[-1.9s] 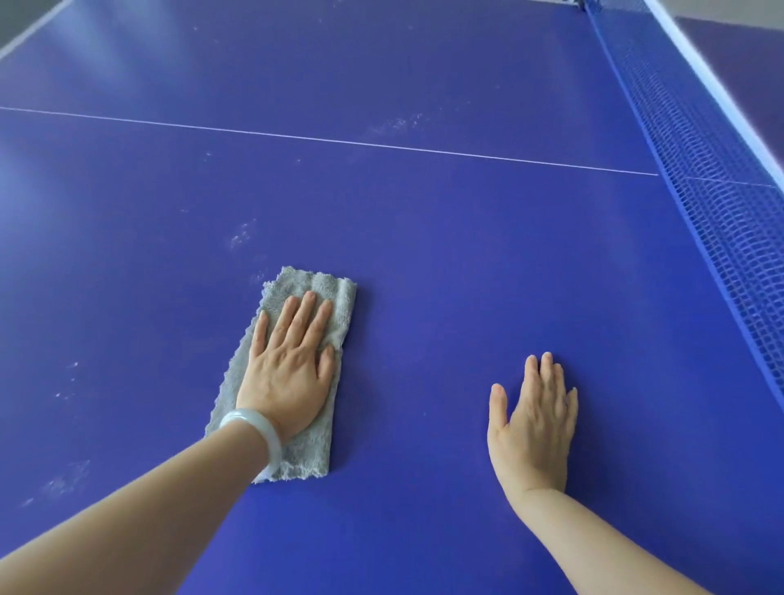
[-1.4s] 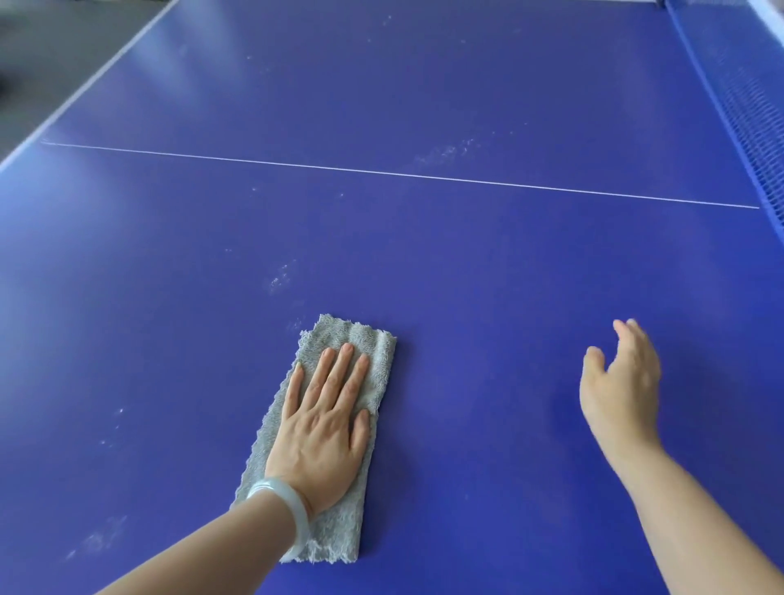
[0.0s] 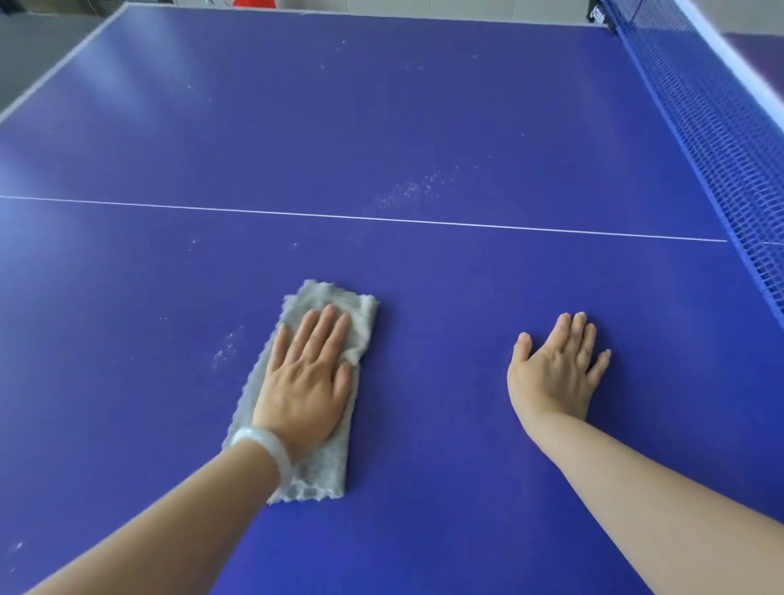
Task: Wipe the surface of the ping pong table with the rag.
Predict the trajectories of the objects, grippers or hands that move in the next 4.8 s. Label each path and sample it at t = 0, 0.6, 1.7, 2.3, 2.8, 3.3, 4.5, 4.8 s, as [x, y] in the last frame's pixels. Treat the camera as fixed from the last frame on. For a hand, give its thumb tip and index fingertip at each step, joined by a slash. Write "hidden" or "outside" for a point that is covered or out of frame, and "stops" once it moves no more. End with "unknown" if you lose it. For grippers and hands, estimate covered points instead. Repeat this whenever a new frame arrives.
gray rag: [306, 393] [383, 474] [365, 308] [303, 458] [296, 471] [156, 421] [159, 387] [154, 387]
left hand: [344, 360]/[337, 316] [425, 497]/[417, 432] [395, 279]/[385, 241] [348, 462]/[356, 398] [348, 467]/[349, 404] [188, 379]/[169, 335] [202, 353]/[203, 306] [198, 351]/[198, 304]
right hand: [530, 338]/[573, 317] [504, 305]/[537, 280] [474, 291]/[508, 268] [471, 289]/[508, 268] [371, 352]/[383, 320] [352, 354]/[382, 318] [353, 359]/[380, 323] [331, 293]/[359, 264]

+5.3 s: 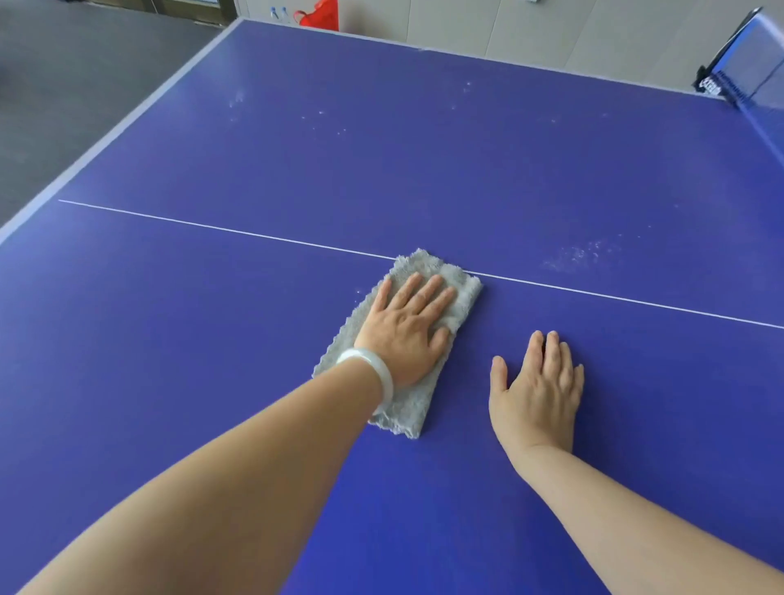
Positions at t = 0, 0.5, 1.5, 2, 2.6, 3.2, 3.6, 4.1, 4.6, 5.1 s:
gray rag: [399, 343] [388, 438] [325, 580] outside outside outside outside outside outside outside
left hand: [442, 324]/[447, 285] [434, 408]/[422, 354] [380, 532]/[368, 455] outside/[469, 555] outside outside outside outside outside outside
right hand: [502, 361]/[544, 336] [504, 359]/[544, 338] [511, 477]/[530, 418] outside/[552, 536] outside/[550, 532] outside/[550, 533] outside/[550, 534] outside outside outside

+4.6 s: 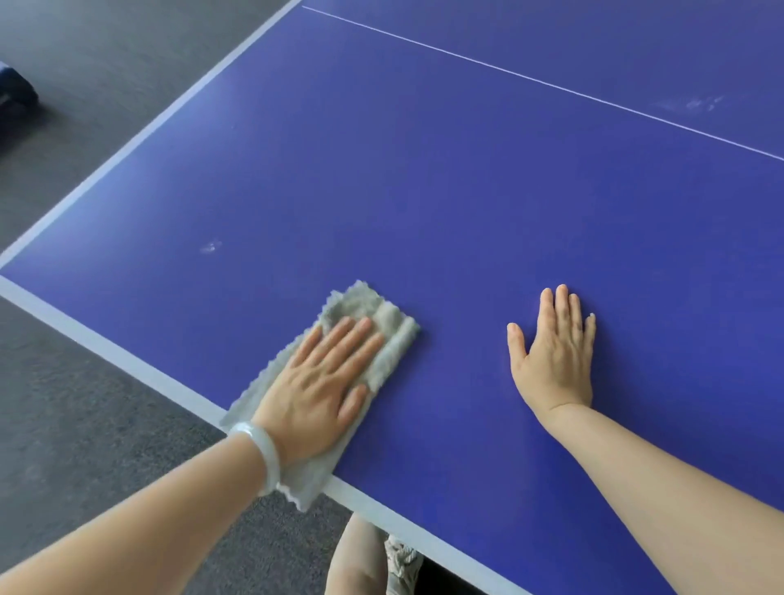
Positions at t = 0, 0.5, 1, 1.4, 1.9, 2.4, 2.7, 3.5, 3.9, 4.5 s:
gray rag: [321, 393] [406, 450] [290, 380] [293, 384] [210, 305] [177, 281] [180, 280] [179, 291] [75, 269] [173, 300]
left hand: [362, 383]/[374, 332] [439, 451]/[464, 397] [332, 364]/[340, 316] [334, 366]/[341, 316] [248, 280]/[238, 237] [220, 270]/[230, 234] [220, 260]/[227, 223] [217, 268]/[214, 228] [113, 246]/[112, 210] [207, 276]/[205, 237]
right hand: [516, 326]/[553, 293] [515, 327]/[552, 294] [510, 329]/[546, 296] [402, 330]/[435, 299] [389, 320]/[434, 299] [389, 319]/[433, 297] [402, 322]/[436, 298] [323, 272]/[356, 251] [317, 270]/[356, 248] [316, 272]/[343, 247]

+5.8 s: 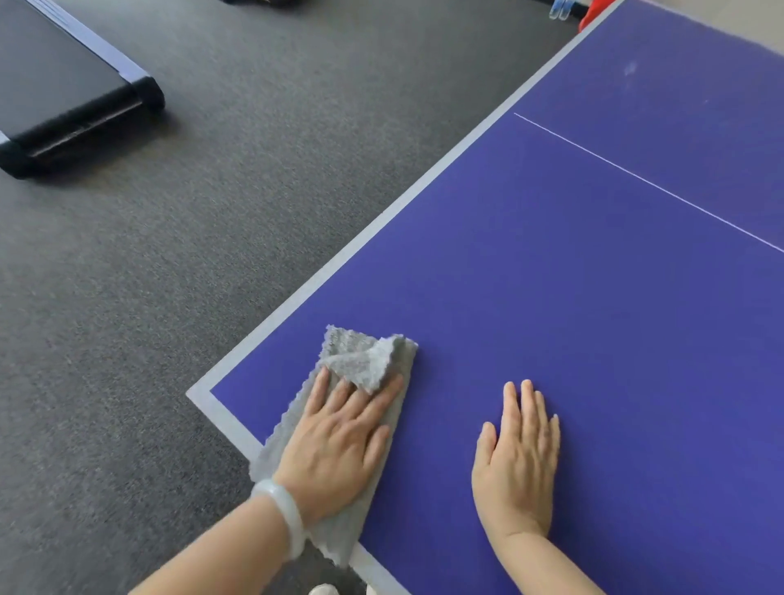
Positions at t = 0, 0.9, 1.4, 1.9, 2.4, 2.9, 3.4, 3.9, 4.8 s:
gray rag: [336, 439] [436, 403] [420, 259] [440, 241] [516, 328] [565, 392] [655, 385] [738, 403] [587, 332]
left hand: [380, 426]/[390, 376] [317, 316]/[304, 281] [311, 315]/[301, 277] [313, 315]/[302, 278] [314, 317]/[303, 282] [316, 321]/[322, 285] [488, 302]/[493, 270] [486, 301]/[490, 270] [486, 298]/[482, 282]
right hand: [494, 426]/[515, 393] [461, 374]/[480, 336] [407, 231]/[408, 199] [427, 215]/[436, 185] [507, 295]/[536, 267] [551, 353]/[570, 317] [648, 347]/[675, 320] [733, 365]/[769, 351] [567, 299]/[582, 269]

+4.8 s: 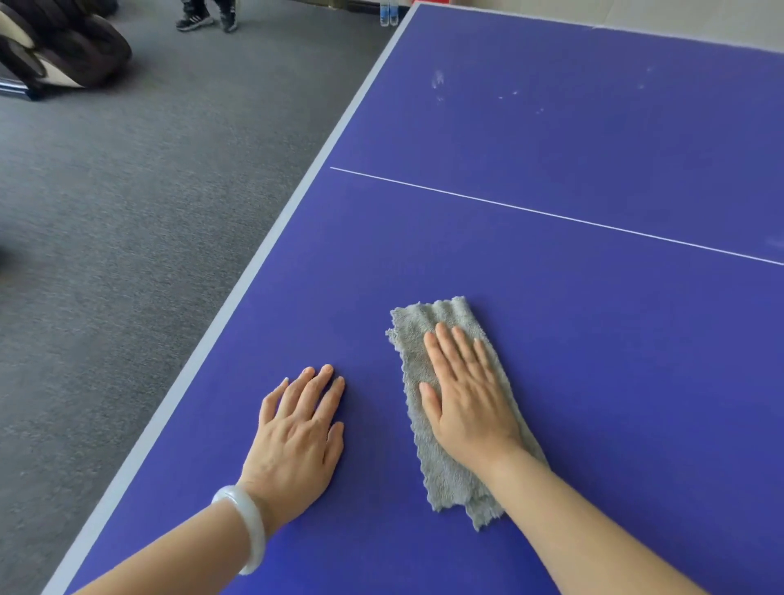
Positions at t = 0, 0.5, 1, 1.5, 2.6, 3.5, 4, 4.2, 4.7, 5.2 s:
gray rag: [459, 411] [548, 319] [481, 308] [481, 367] [368, 254] [364, 229] [367, 283] [311, 349] [325, 315] [368, 312]
left hand: [334, 421]/[334, 389] [364, 331]/[364, 296] [363, 331]/[365, 295] [364, 333]/[366, 295] [269, 386]/[274, 343] [271, 386]/[274, 340] [270, 385]/[273, 345] [257, 380]/[259, 358] [188, 473]/[185, 424] [187, 472]/[183, 427]
right hand: [426, 381]/[436, 334] [525, 291]/[546, 258] [454, 290]/[445, 259] [448, 347]/[448, 308] [338, 234]/[340, 203] [332, 213]/[328, 185] [339, 260]/[349, 228] [276, 337]/[263, 307] [290, 295]/[292, 258] [336, 294]/[351, 258]

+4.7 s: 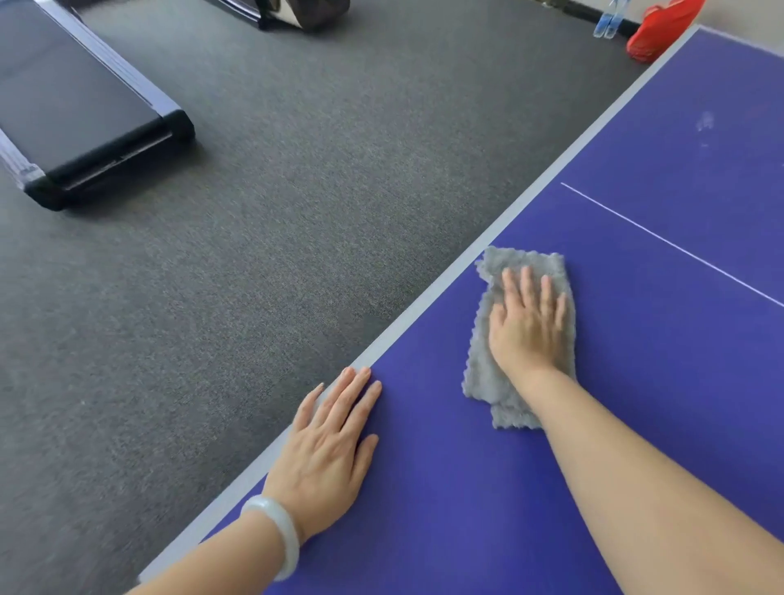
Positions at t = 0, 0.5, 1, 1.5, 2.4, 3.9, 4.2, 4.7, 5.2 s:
gray rag: [523, 337] [571, 354] [634, 448] outside [482, 476] outside outside outside [680, 589]
left hand: [372, 435]/[374, 386] [370, 433]/[370, 387] [369, 434]/[370, 386] [369, 434]/[370, 385] [330, 563]/[346, 496] outside/[554, 551] [611, 545]/[614, 477] [601, 539]/[611, 480] [603, 536]/[606, 477]
right hand: [498, 303]/[509, 267] [546, 322]/[571, 291] [616, 405]/[651, 379] outside/[735, 567] [461, 430]/[492, 389] outside outside outside/[666, 533] [648, 534]/[669, 476]

